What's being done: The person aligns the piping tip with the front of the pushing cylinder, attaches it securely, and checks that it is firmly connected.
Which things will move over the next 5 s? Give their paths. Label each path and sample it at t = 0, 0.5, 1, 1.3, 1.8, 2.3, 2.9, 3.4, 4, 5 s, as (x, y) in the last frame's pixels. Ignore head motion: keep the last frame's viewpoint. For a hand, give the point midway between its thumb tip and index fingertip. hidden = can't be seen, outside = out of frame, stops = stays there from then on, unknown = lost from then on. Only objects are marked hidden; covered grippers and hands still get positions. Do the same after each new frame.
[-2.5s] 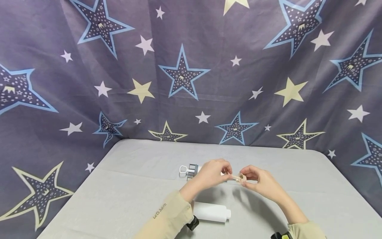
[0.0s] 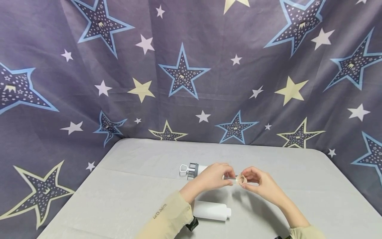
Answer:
white piping cylinder with beige collar: (206, 210) (206, 210) (206, 210) (206, 210) (208, 211) (208, 210) (208, 199) (208, 193) stops
beige coupler ring: (242, 179) (243, 186) (241, 192) (240, 198) (239, 200) (238, 202) (237, 199) (234, 193) (234, 192) (232, 190)
left hand: (229, 180) (221, 186) (217, 193) (214, 198) (212, 213) (210, 210) (209, 198) (210, 192) (212, 190) (213, 190)
right hand: (237, 180) (238, 185) (237, 191) (235, 196) (234, 199) (234, 200) (232, 198) (229, 193) (227, 190) (225, 188)

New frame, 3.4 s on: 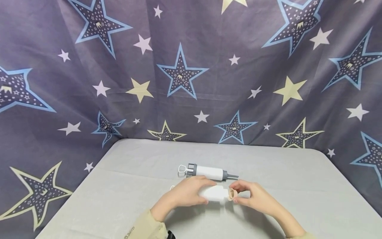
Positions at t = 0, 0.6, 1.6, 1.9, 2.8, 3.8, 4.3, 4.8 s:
white piping cylinder with beige collar: (207, 193) (207, 191) (206, 191) (206, 191) (208, 191) (209, 186) stops
beige coupler ring: (233, 194) (232, 193) (231, 191) (230, 190) (232, 191) (232, 186) stops
left hand: (209, 192) (210, 190) (212, 191) (212, 190) (214, 190) (212, 184) stops
right hand: (227, 193) (225, 190) (224, 189) (223, 189) (225, 190) (226, 183) stops

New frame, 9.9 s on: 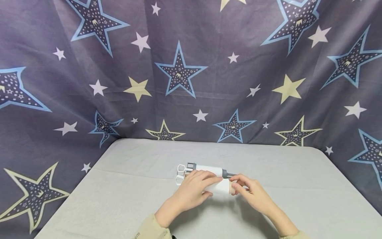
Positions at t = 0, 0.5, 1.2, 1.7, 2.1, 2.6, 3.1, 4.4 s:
white piping cylinder with beige collar: (209, 187) (208, 185) (208, 186) (207, 186) (208, 186) (208, 186) (208, 187) (207, 197)
beige coupler ring: (232, 188) (231, 185) (231, 185) (231, 185) (231, 185) (232, 186) (230, 187) (230, 198)
right hand: (227, 182) (225, 185) (225, 184) (225, 185) (225, 186) (225, 186) (224, 186) (223, 197)

